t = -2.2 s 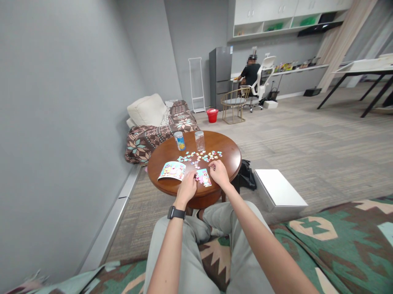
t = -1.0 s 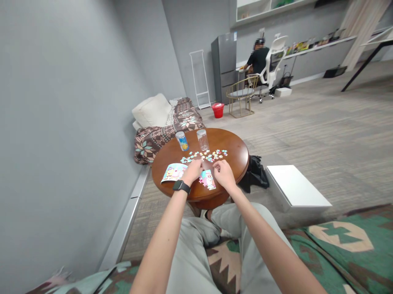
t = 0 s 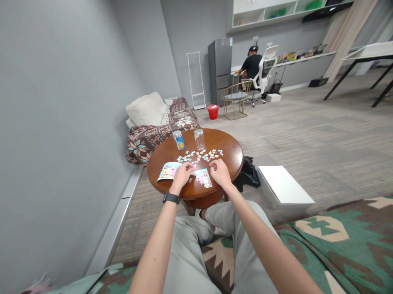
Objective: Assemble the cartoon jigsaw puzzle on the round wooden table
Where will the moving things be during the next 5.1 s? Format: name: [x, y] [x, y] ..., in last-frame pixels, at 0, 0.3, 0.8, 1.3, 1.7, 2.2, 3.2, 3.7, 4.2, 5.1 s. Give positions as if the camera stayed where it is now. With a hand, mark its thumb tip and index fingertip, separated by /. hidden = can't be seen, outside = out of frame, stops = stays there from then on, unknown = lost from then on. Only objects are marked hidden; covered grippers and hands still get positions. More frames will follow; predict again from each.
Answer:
small pink jigsaw piece: [193, 167] [195, 175] [195, 177] [196, 178] [198, 180] [198, 180] hidden hidden hidden hidden
left hand: [194, 168]/[194, 169] [198, 178]/[195, 175] [192, 178]/[195, 178] [192, 178]/[195, 178] [198, 185]/[199, 182] [200, 186]/[199, 184] [194, 180]/[196, 182] stops
right hand: [214, 168]/[209, 167] [202, 174]/[200, 173] [198, 176]/[196, 177] [199, 179]/[198, 181] [202, 170]/[201, 171] [203, 169]/[201, 169] [214, 163]/[213, 160] [214, 167]/[212, 166] stops

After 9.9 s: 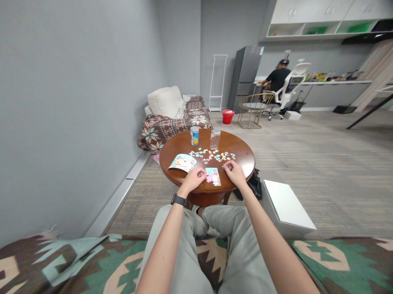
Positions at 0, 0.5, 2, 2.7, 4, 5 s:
small multicolored jigsaw piece: [223, 167] [224, 168] hidden [222, 168] [221, 169] [222, 175]
right hand: [224, 167]/[224, 168] [224, 168]/[225, 170] [224, 166]/[221, 166] [222, 168]/[222, 167] [223, 169]/[220, 167] [228, 177]/[218, 172]

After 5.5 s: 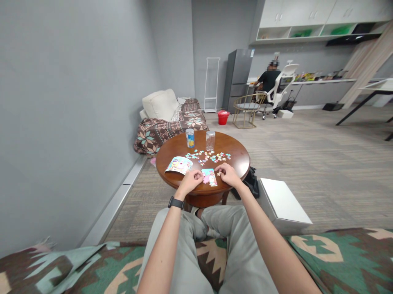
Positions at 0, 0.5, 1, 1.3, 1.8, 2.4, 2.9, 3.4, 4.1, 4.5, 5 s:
left hand: [203, 178]/[203, 179] [203, 178]/[203, 180] [203, 178]/[202, 179] [203, 178]/[203, 179] [203, 178]/[203, 179] [203, 178]/[202, 180] [200, 174]/[202, 174] [202, 161]/[202, 164] [203, 164]/[203, 168] stops

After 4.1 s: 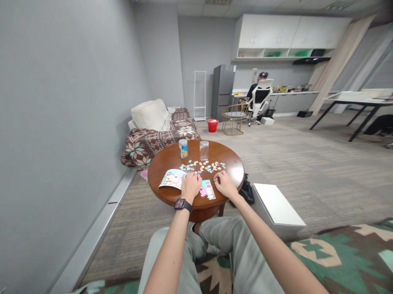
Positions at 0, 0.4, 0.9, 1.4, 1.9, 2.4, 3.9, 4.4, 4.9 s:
right hand: [217, 180]/[214, 180] [215, 180]/[211, 180] [216, 180]/[211, 182] [219, 173]/[213, 171] [218, 173]/[213, 173] [215, 172]/[213, 171] [217, 173]/[213, 174] stops

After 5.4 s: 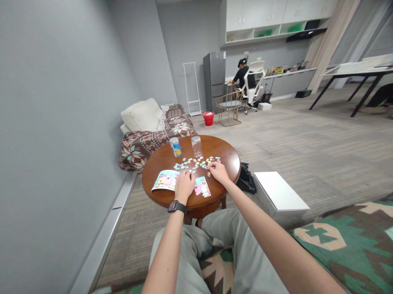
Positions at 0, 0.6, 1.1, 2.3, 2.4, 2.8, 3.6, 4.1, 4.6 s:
right hand: [211, 169]/[208, 170] [212, 169]/[208, 168] [215, 168]/[211, 166] [213, 168]/[210, 166] [213, 168]/[210, 164] [213, 167]/[209, 165] [212, 168]/[210, 168] [213, 168]/[211, 168] [215, 164]/[214, 161]

